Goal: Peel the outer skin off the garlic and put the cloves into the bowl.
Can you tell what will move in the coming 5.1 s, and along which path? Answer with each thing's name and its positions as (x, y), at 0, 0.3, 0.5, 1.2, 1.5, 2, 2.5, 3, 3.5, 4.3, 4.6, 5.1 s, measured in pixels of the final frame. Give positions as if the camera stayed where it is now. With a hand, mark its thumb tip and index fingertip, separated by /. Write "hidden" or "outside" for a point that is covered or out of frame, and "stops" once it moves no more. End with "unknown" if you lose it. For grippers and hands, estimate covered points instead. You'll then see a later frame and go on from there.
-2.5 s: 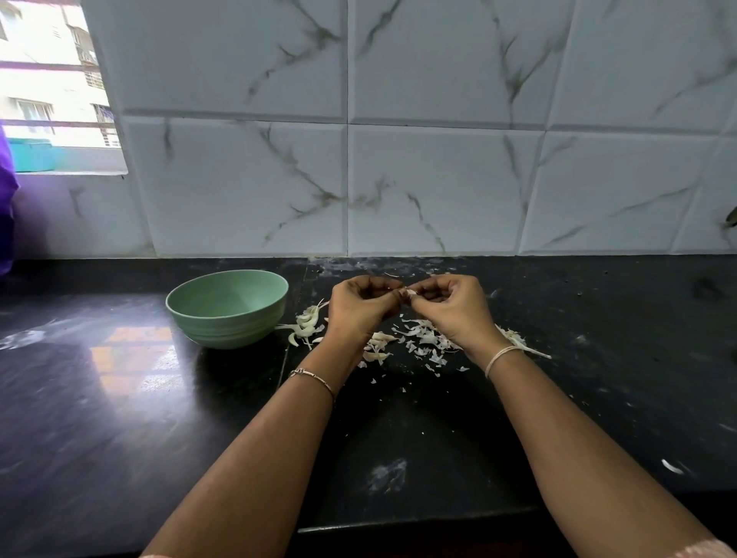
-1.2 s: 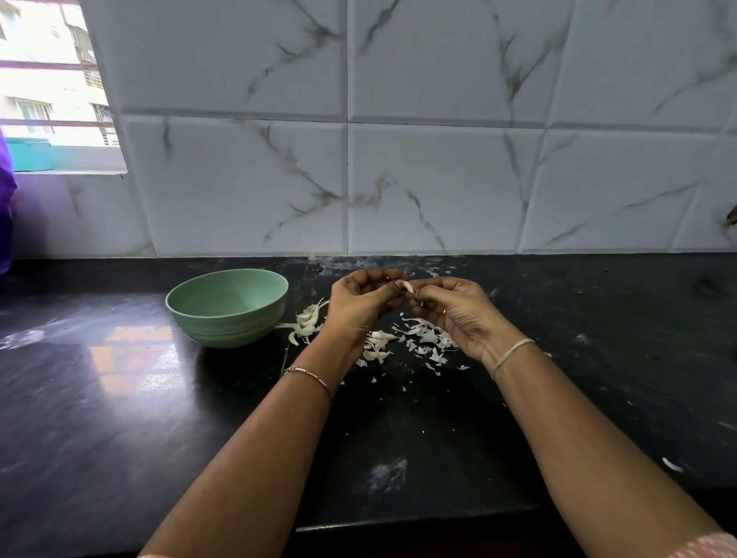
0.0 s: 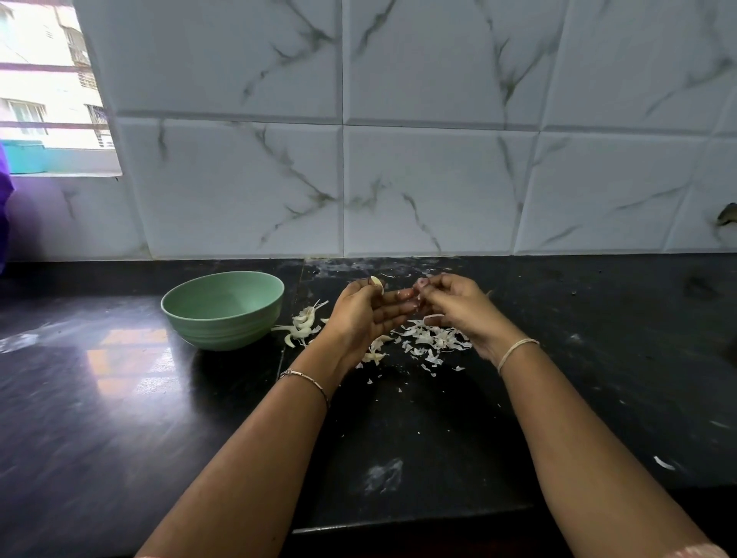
small garlic clove: hidden hidden hidden hidden hidden hidden (386, 325) (395, 313) (399, 365) (403, 281) (404, 283) (405, 292)
left hand: (377, 287)/(384, 285) (379, 289)/(385, 286) (389, 288)/(390, 286) (240, 278)/(250, 268) (305, 283)/(315, 271) (317, 297)/(328, 272) (360, 328)/(352, 320) (354, 328)/(352, 324) (357, 326)/(357, 308) (404, 287)/(401, 283) (407, 292)/(401, 285) (402, 299)/(406, 289)
right hand: (416, 288)/(415, 289) (440, 284)/(431, 283) (421, 301)/(429, 302) (372, 293)/(375, 294) (326, 305)/(325, 310) (339, 301)/(331, 296) (385, 316)/(384, 317) (395, 312)/(390, 310) (404, 360)/(397, 362) (404, 285)/(407, 291) (408, 291)/(403, 294) (410, 289)/(410, 292)

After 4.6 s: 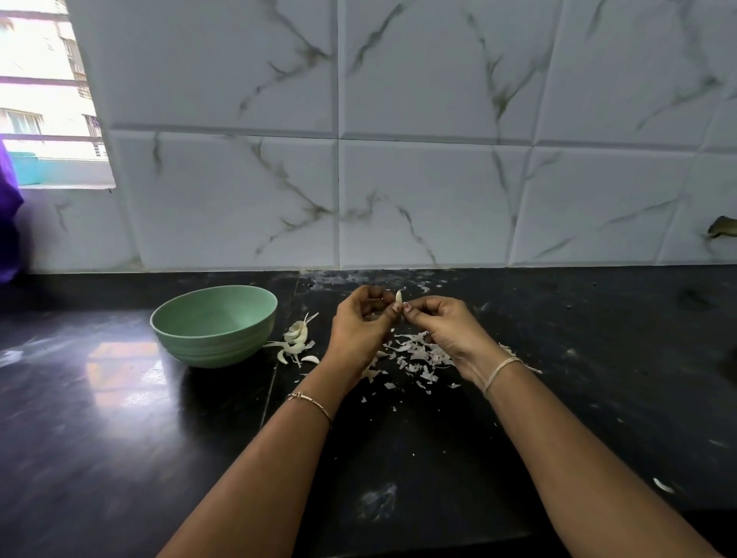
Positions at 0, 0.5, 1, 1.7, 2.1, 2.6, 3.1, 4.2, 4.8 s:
small garlic clove: (398, 298) (400, 307) stops
left hand: (402, 307)/(396, 300) (397, 314)/(401, 305) (391, 317)/(398, 306) (401, 322)/(396, 313) (405, 321)/(397, 315) (405, 322)/(399, 317) (404, 322)/(398, 318) (406, 322)/(398, 317) (403, 320)/(400, 312)

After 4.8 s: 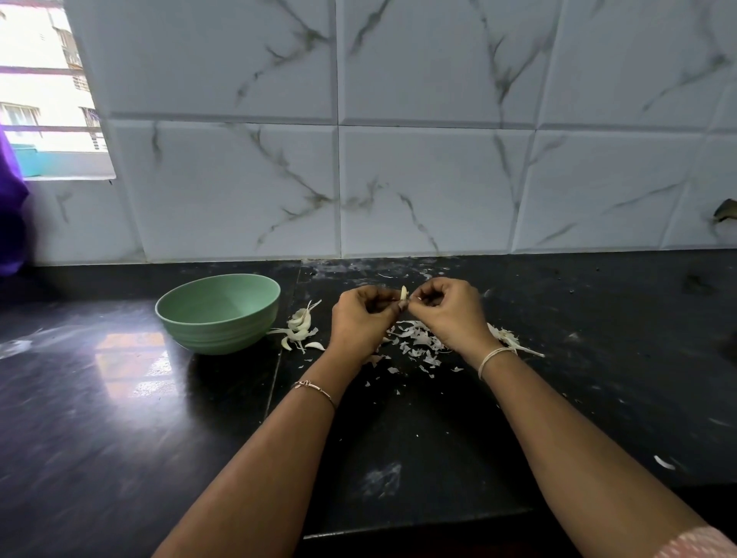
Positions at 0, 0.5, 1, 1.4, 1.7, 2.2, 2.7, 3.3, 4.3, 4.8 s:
right hand: (406, 301)/(410, 301) (413, 303)/(424, 292) (409, 307)/(409, 303) (407, 312)/(409, 308) (407, 310)/(408, 309) (405, 311)/(408, 310) (404, 309)/(403, 311) (403, 303)/(408, 302) (405, 310)/(406, 310) (408, 309)/(403, 309)

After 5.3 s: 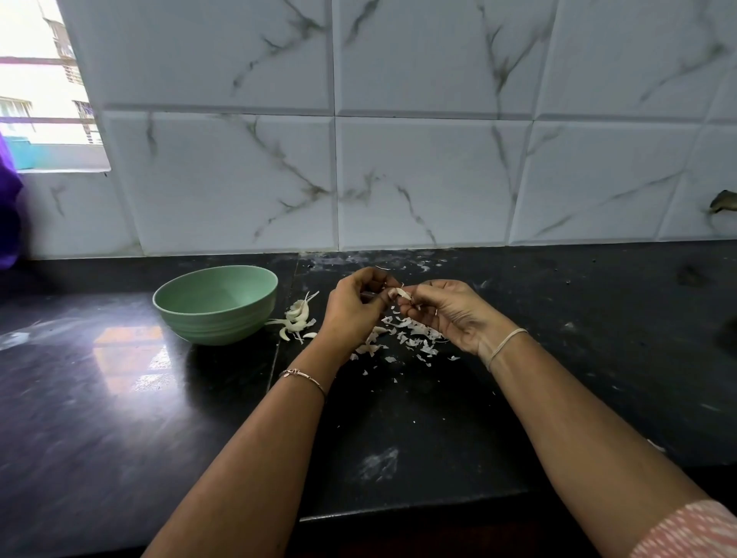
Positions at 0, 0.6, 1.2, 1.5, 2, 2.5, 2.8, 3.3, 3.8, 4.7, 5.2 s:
small garlic clove: (402, 293) (397, 288) (396, 296) (393, 295) (389, 299) (386, 289) (391, 292) (400, 290) stops
left hand: (394, 294)/(399, 285) (388, 289)/(388, 282) (388, 299)/(393, 298) (386, 298)/(391, 298) (388, 292)/(389, 287) (383, 295)/(387, 285) (388, 297)/(391, 286) (396, 292)/(397, 285) (393, 293)/(395, 288) (395, 291)/(396, 290) (389, 289)/(389, 290)
right hand: (407, 297)/(400, 295) (407, 294)/(402, 293) (410, 297)/(402, 296) (405, 298)/(397, 296) (398, 303)/(388, 300) (426, 309)/(426, 310) (409, 289)/(406, 286) (403, 293)/(400, 293) (408, 290)/(402, 293) (407, 297)/(405, 299) (437, 291)/(420, 283)

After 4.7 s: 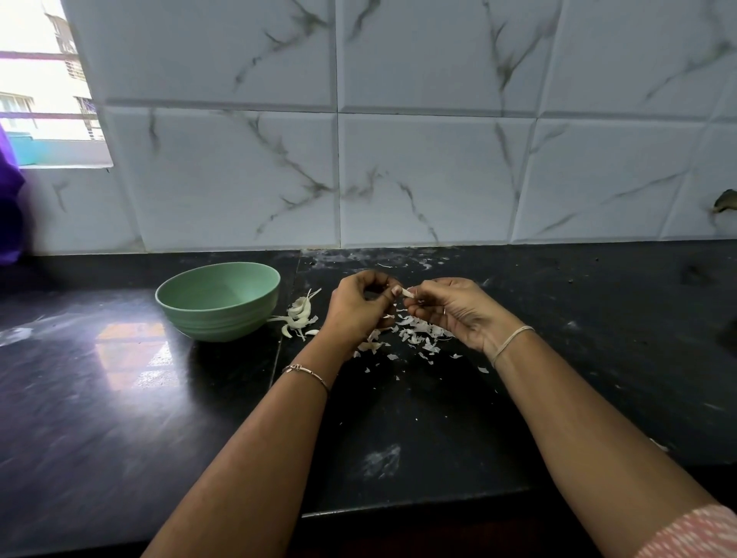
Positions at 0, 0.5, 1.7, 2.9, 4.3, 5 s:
small garlic clove: hidden hidden hidden (389, 358) (385, 291) (386, 293)
left hand: (397, 289)/(398, 288) (392, 286)/(391, 288) (257, 267)/(262, 262) (347, 315)/(355, 306) (383, 298)/(380, 292) (385, 298)/(385, 302)
right hand: (410, 295)/(407, 297) (439, 289)/(422, 281) (314, 327)/(318, 318) (392, 357)/(387, 353) (385, 289)/(386, 290) (388, 293)/(389, 292)

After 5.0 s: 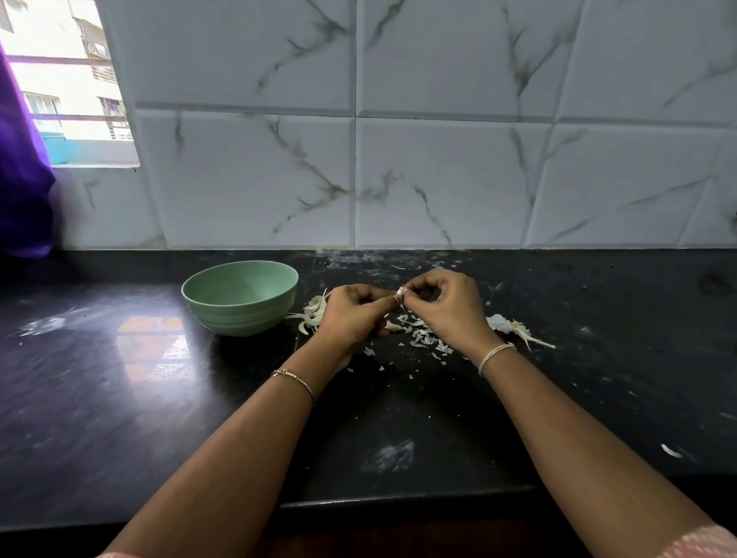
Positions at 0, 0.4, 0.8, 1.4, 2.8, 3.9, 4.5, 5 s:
small garlic clove: (401, 293) (400, 288) (401, 289) (387, 283) (404, 293) (402, 298) (393, 288) (400, 293)
left hand: (401, 298)/(400, 303) (400, 295)/(400, 294) (395, 292)/(401, 280) (384, 282)/(389, 274) (397, 295)/(402, 293) (407, 298)/(408, 280) (396, 286)/(394, 283) (401, 298)/(398, 292)
right hand: (403, 294)/(404, 293) (407, 288)/(406, 287) (405, 287)/(406, 288) (437, 308)/(445, 310) (415, 292)/(405, 289) (405, 300)/(399, 295) (432, 283)/(429, 290) (424, 280)/(417, 278)

